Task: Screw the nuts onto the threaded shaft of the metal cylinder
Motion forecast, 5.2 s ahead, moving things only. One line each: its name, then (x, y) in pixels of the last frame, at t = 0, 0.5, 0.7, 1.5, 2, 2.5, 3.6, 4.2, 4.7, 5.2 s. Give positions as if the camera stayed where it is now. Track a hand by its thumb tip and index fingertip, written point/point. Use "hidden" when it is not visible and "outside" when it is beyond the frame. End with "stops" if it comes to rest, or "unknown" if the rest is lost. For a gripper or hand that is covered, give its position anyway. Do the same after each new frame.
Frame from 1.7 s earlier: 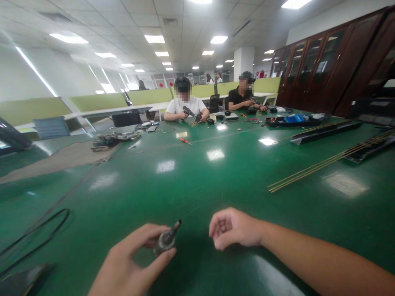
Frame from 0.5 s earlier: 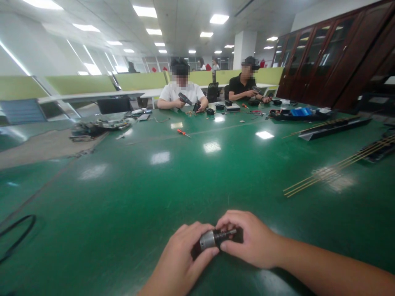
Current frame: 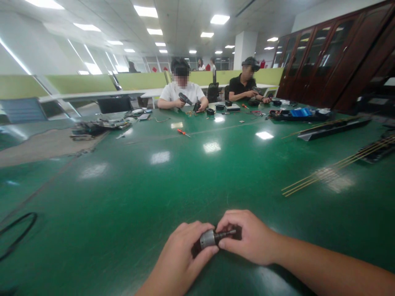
right hand: (222, 245)/(218, 239) (222, 244)/(219, 239) (222, 244)/(219, 238) (223, 244)/(220, 239) (224, 244)/(221, 240) (225, 243)/(222, 240) (226, 245)/(226, 240) stops

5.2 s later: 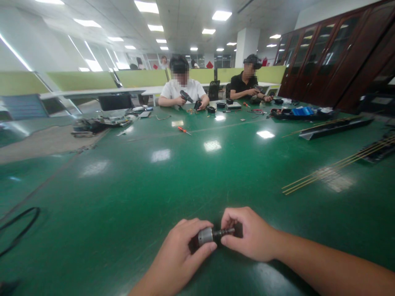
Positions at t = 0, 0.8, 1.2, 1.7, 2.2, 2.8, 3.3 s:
metal cylinder with threaded shaft: (210, 235) (210, 236) (210, 236) (209, 235) (208, 234) (206, 232) (202, 226)
left hand: (214, 245)/(215, 234) (214, 246)/(216, 235) (214, 246)/(215, 234) (212, 245)/(214, 234) (213, 243)/(214, 234) (211, 238)/(212, 232) (207, 231)/(209, 224)
right hand: (225, 242)/(226, 237) (227, 242)/(227, 237) (227, 241)/(228, 237) (227, 241)/(228, 236) (227, 239)/(229, 235) (228, 236)/(230, 233) (233, 202)/(236, 203)

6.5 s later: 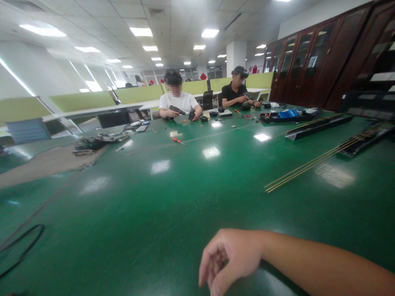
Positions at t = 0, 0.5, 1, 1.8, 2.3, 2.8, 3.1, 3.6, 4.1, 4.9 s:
metal cylinder with threaded shaft: hidden hidden (182, 239) (201, 228) stops
right hand: outside/(202, 292) outside/(201, 289) (213, 236)/(204, 222) (216, 237)/(205, 224) (209, 234)/(206, 230) (209, 231)/(207, 229) (211, 230)/(208, 229) (210, 231)/(209, 229) stops

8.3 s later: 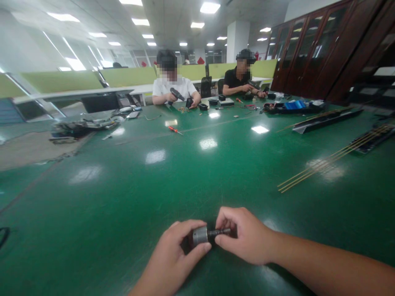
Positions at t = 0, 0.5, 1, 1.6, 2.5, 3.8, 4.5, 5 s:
right hand: (219, 242)/(220, 236) (220, 241)/(220, 235) (220, 241)/(220, 235) (220, 242)/(221, 235) (220, 242)/(220, 234) (217, 234)/(223, 239) (217, 229)/(225, 239) (217, 229)/(226, 240)

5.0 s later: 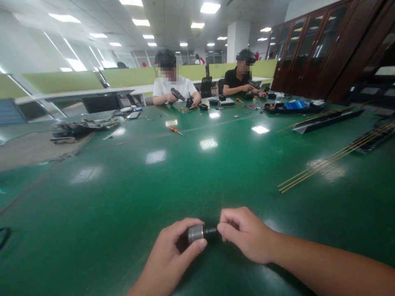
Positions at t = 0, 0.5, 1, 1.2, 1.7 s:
metal cylinder with threaded shaft: (201, 233) (200, 232) (199, 232) (197, 230) (195, 225)
left hand: (205, 239)/(205, 231) (205, 239)/(205, 230) (204, 238)/(204, 230) (202, 237)/(203, 230) (199, 231)/(199, 225)

